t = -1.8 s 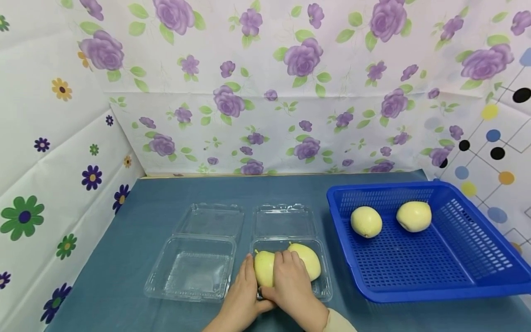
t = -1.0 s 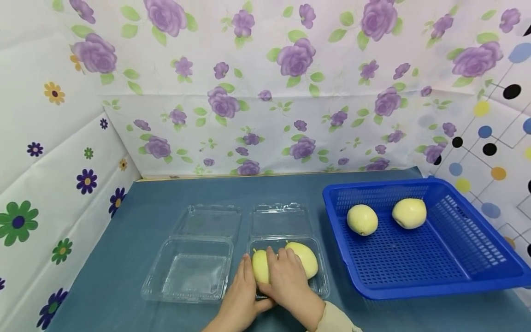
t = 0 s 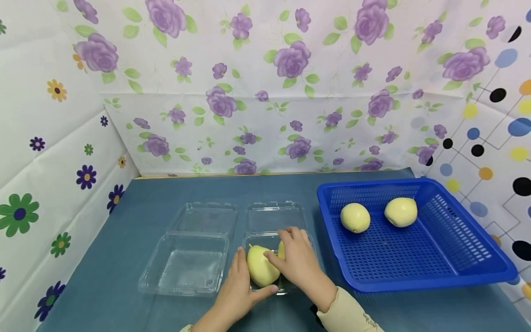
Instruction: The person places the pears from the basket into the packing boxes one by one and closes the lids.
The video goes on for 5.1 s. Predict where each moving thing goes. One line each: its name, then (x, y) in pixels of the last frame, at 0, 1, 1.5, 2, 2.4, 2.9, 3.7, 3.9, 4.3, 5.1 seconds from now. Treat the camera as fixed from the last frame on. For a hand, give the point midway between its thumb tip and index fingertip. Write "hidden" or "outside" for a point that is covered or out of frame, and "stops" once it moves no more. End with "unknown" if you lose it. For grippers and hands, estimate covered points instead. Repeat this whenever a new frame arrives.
clear plastic clamshell box: (278, 248) (277, 248) (278, 247) (276, 247) (275, 244) (273, 238) (273, 233) stops
left hand: (257, 261) (246, 229) (242, 220) (242, 223) (238, 220) (237, 217) (239, 215) stops
right hand: (268, 240) (302, 221) (303, 221) (305, 220) (303, 218) (301, 215) stops

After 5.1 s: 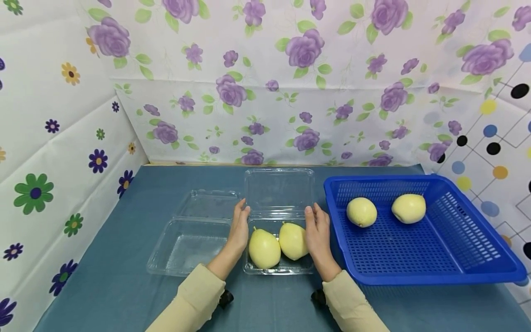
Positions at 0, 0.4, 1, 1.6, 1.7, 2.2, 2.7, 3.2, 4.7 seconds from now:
clear plastic clamshell box: (280, 224) (280, 225) (281, 230) (282, 236) (282, 237) (282, 240) stops
left hand: (244, 202) (243, 202) (242, 204) (245, 207) (245, 208) (244, 209) (244, 211) (243, 214) (248, 245)
right hand: (308, 205) (309, 205) (311, 213) (310, 212) (311, 214) (314, 218) (315, 220) (315, 224) (313, 246)

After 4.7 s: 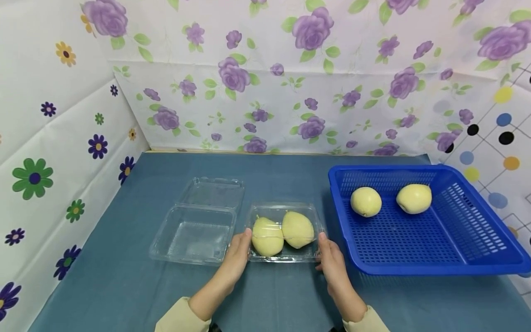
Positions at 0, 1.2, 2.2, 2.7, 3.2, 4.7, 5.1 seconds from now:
left hand: (251, 234) (251, 249) (255, 253) (257, 252) (263, 249) (261, 246) (260, 251)
right hand: (316, 237) (313, 247) (312, 251) (314, 250) (318, 248) (319, 243) (320, 238)

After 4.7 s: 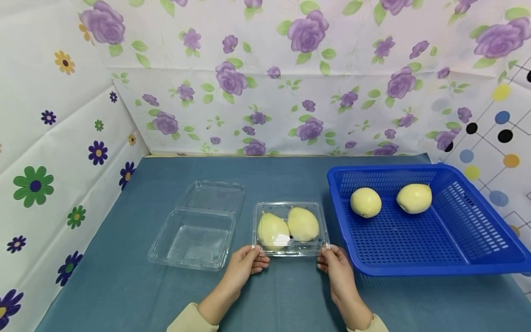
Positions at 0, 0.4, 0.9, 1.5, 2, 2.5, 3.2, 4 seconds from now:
left hand: (261, 249) (259, 253) (258, 255) (252, 248) (236, 239) (218, 232) (183, 224) (171, 227)
right hand: (319, 245) (319, 240) (315, 240) (308, 240) (312, 235) (318, 228) (330, 223) (354, 214)

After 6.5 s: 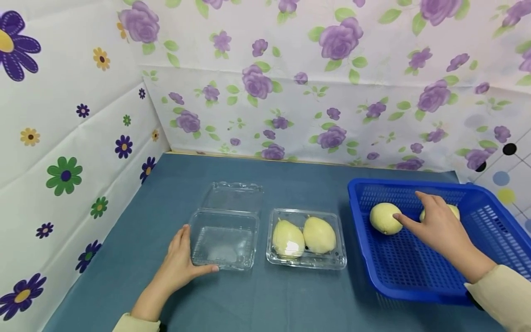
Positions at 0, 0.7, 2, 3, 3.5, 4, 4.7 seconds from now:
right hand: (398, 201) (387, 207) (378, 216) (377, 220) (379, 218) (384, 213) (381, 212)

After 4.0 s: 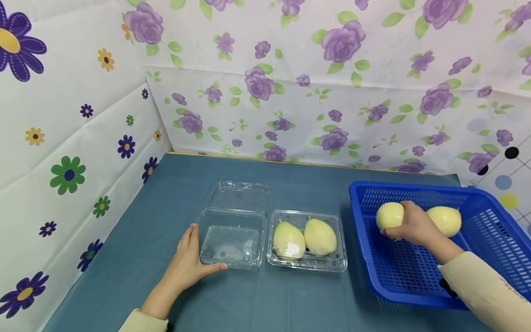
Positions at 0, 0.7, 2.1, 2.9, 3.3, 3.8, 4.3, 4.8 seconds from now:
pale yellow pear: (392, 218) (389, 215) (373, 206) (348, 201) (338, 202) (323, 202) (304, 206) (289, 207)
right hand: (385, 216) (383, 214) (366, 203) (342, 198) (333, 200) (319, 201) (300, 203) (285, 205)

